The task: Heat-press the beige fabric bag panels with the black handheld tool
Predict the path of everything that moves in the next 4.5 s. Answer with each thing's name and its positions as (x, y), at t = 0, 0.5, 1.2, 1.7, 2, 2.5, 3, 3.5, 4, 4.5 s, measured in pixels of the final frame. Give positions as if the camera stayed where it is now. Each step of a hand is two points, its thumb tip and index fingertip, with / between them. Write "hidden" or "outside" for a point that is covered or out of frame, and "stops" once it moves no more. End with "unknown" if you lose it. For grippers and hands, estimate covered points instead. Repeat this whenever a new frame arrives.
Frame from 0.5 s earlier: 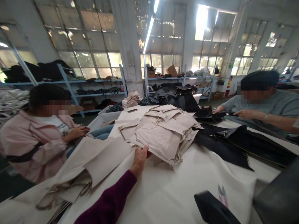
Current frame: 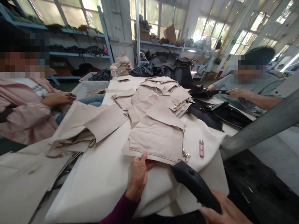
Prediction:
black handheld heat tool: hidden (181, 169) (189, 173) (192, 179) (208, 161) (196, 154) (199, 139) (185, 143) (194, 143) (206, 157)
beige fabric bag panel: (156, 135) (153, 137) (153, 141) (155, 142) (158, 146) (160, 146) (163, 155) (160, 155) (161, 157) (166, 163)
left hand: (150, 151)/(149, 156) (149, 153)/(147, 150) (167, 162)/(170, 166) (168, 163)/(171, 167) (172, 189)/(169, 205) (172, 128)/(171, 132) (170, 135)/(165, 140) (166, 139)/(164, 144) (164, 139)/(162, 144) (176, 143)/(169, 144)

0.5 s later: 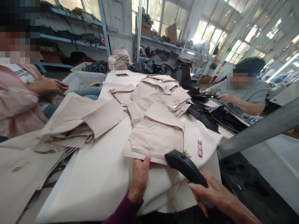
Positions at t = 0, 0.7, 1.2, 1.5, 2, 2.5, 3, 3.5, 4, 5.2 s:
black handheld heat tool: (185, 167) (194, 172) (195, 178) (210, 160) (198, 153) (203, 139) (189, 143) (197, 143) (209, 156) (190, 155)
beige fabric bag panel: (156, 135) (158, 139) (159, 140) (163, 144) (161, 145) (165, 153) (162, 154) (163, 155) (167, 161) (164, 157)
left hand: (153, 152)/(150, 148) (171, 160)/(174, 165) (172, 161)/(174, 166) (178, 187)/(174, 203) (174, 127)/(172, 132) (173, 134)/(168, 138) (168, 137)/(166, 143) (166, 138)/(164, 142) (178, 142)/(170, 143) (170, 139)/(174, 141)
right hand: (189, 186)/(196, 194) (195, 188)/(203, 199) (198, 196)/(204, 203) (208, 169)/(214, 183) (198, 164)/(200, 169) (199, 146)/(202, 157) (187, 151)/(190, 162) (192, 150)/(196, 161) (207, 167)/(213, 182) (188, 165)/(193, 175)

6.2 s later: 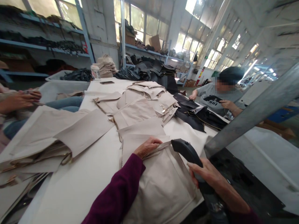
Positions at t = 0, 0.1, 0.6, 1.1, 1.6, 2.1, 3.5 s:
black handheld heat tool: (188, 154) (197, 157) (227, 206) (207, 177) (193, 164) (189, 167) (227, 205)
beige fabric bag panel: (159, 169) (157, 171) (158, 177) (158, 185) (158, 185) (157, 186) (145, 172)
left hand: (159, 145)/(162, 145) (160, 146)/(163, 147) (160, 154)/(162, 154) (168, 164)/(169, 162) (164, 165)/(165, 167) (164, 165)/(165, 168) (162, 170)/(164, 161)
right hand: (186, 163)/(192, 175) (196, 167)/(203, 180) outside (211, 196)/(221, 211) (194, 178)/(203, 191) (190, 179)/(200, 193) outside

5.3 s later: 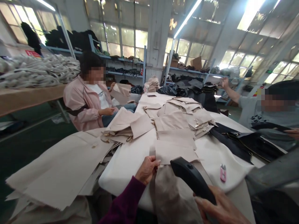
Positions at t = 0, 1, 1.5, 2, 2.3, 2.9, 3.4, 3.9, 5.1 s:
black handheld heat tool: hidden (235, 186) (246, 207) outside (234, 209) (220, 166) (199, 146) (205, 153) hidden
beige fabric bag panel: (175, 174) (179, 166) (195, 112) (170, 163) (166, 162) (165, 161) (166, 159) (164, 160) (176, 181)
left hand: (165, 161)/(162, 163) (172, 133)/(171, 134) (206, 107)/(209, 108) (183, 198)/(191, 192) (185, 181)/(189, 175) (184, 182)/(189, 175) (185, 181)/(187, 175) (185, 183)/(188, 175) (159, 165)/(165, 152)

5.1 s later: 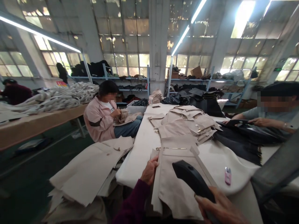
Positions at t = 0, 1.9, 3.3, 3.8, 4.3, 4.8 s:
black handheld heat tool: hidden (187, 163) hidden hidden (226, 215) (219, 190)
beige fabric bag panel: (178, 180) (180, 182) hidden (175, 191) (169, 181) (163, 172)
left hand: (162, 166)/(167, 155) (155, 171)/(158, 165) unknown

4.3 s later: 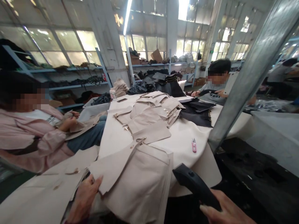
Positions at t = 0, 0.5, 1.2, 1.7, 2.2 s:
black handheld heat tool: (196, 185) (189, 163) (195, 161) (206, 169) (222, 179)
beige fabric bag panel: (146, 178) (139, 172) hidden hidden (135, 173)
right hand: (199, 207)/(204, 212) (190, 174)/(194, 179) (199, 172)/(201, 175) (279, 185)/(271, 191) (222, 199)/(229, 211)

